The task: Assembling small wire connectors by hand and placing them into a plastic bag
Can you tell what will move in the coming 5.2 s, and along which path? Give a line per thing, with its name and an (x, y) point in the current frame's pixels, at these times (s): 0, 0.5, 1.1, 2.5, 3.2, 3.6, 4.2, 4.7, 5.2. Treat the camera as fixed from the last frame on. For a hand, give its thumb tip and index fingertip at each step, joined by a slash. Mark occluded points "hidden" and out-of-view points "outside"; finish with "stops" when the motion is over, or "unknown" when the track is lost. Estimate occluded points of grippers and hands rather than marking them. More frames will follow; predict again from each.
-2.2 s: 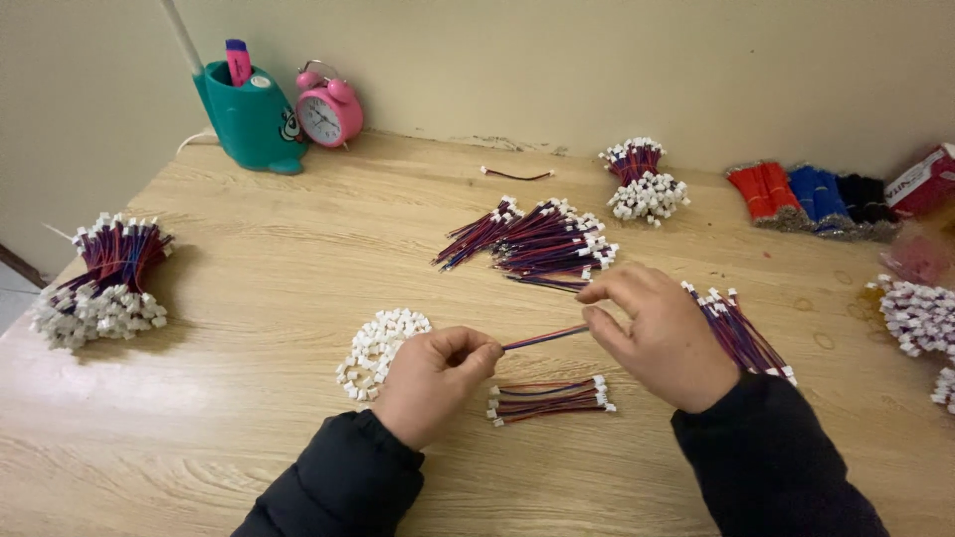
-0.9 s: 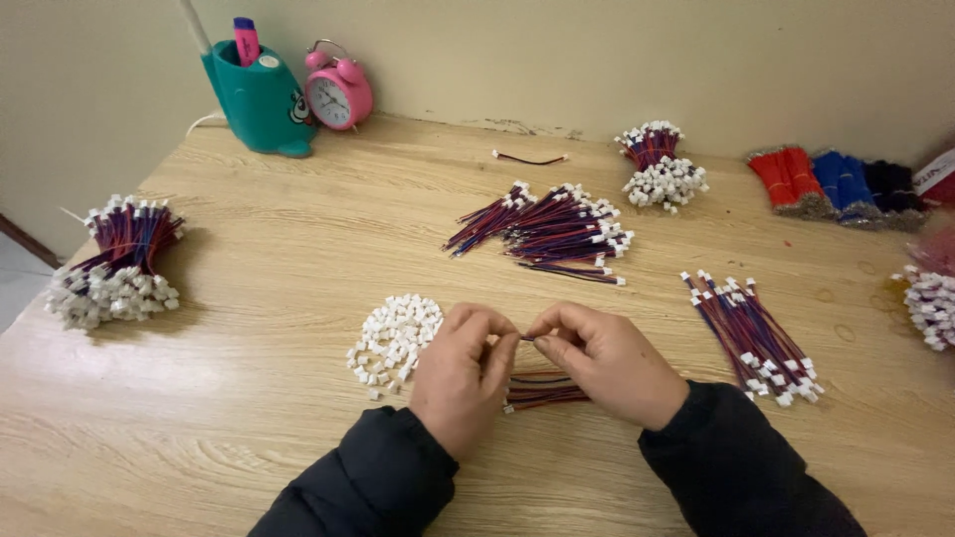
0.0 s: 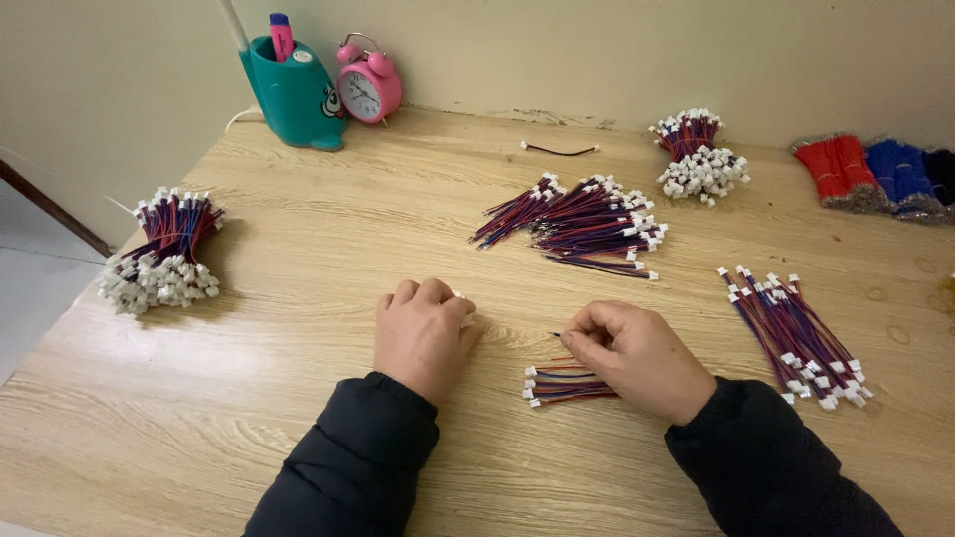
small white connector housing: hidden hidden (521, 318) (548, 335) (542, 333) (544, 337) (549, 341) (545, 335) (539, 337)
left hand: (474, 323)/(469, 311) (481, 318)/(483, 305) (525, 327)/(524, 309) (537, 329)/(542, 334) (533, 333)/(537, 324) (534, 335)/(541, 334) (542, 339)/(546, 340) (536, 336)/(540, 335) (533, 331)/(533, 322)

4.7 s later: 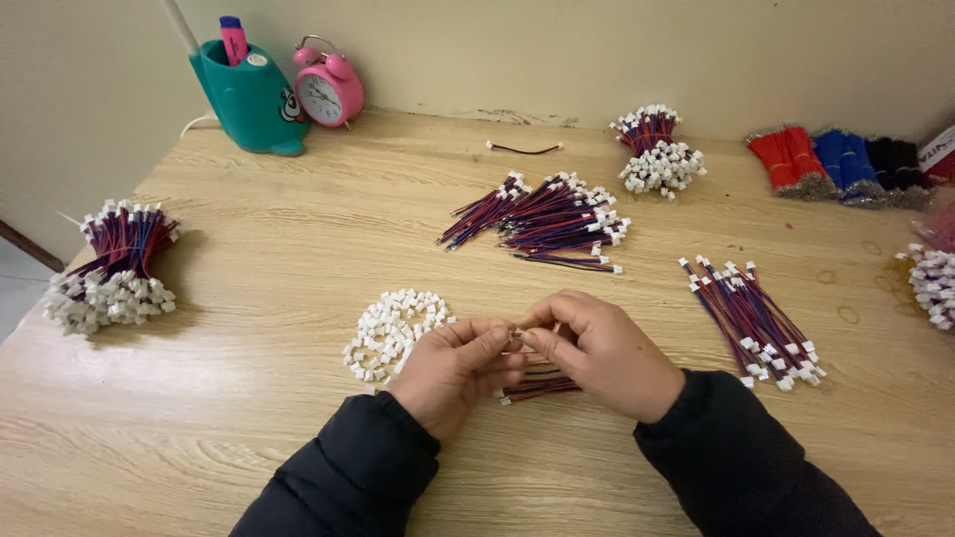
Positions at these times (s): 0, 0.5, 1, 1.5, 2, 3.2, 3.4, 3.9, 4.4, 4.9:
red and blue wire pair with white plug: (521, 334) (521, 336) (522, 335) (517, 336) (542, 341) (548, 365) (548, 365) (548, 365) (548, 365) hidden
small white connector housing: (513, 334) (508, 336) (508, 335) (505, 336) (507, 335) (500, 375) (500, 375) hidden hidden hidden
red and blue wire pair with white plug: hidden hidden hidden hidden hidden (577, 262) (544, 298) (539, 330) (543, 317) (529, 326)
left hand: (505, 335)/(510, 333) (502, 330)/(502, 321) (502, 333)/(501, 321) (504, 333)/(502, 319) (503, 337)/(509, 327) (500, 326)/(502, 300) (503, 324)/(502, 287) (525, 341)/(532, 338) (501, 329)/(505, 331) (500, 320)/(505, 312)
right hand: (527, 338)/(528, 340) (529, 344)/(541, 348) (530, 343)/(546, 348) (523, 338)/(537, 350) (555, 311)/(557, 314) (628, 260)/(625, 255) (592, 291)/(587, 282) (549, 331)/(540, 318) (584, 299)/(570, 281) (539, 327)/(539, 336)

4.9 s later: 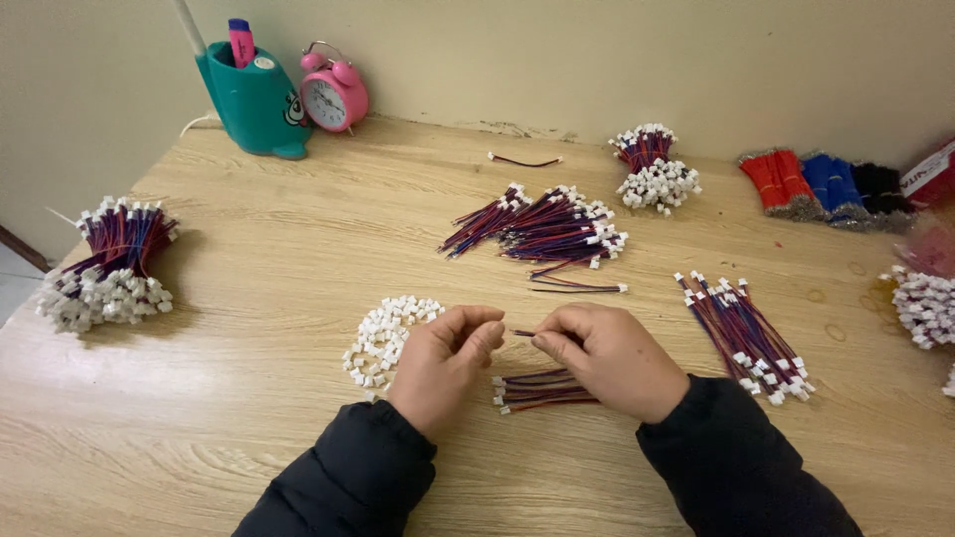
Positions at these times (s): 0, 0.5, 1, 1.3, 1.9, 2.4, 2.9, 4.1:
left hand: (500, 328)/(504, 319) (510, 337)/(510, 338) (505, 337)/(508, 336) (508, 337)/(512, 348) (503, 325)/(512, 338) (510, 342)/(513, 348) (500, 329)/(505, 338) (462, 328)/(456, 327)

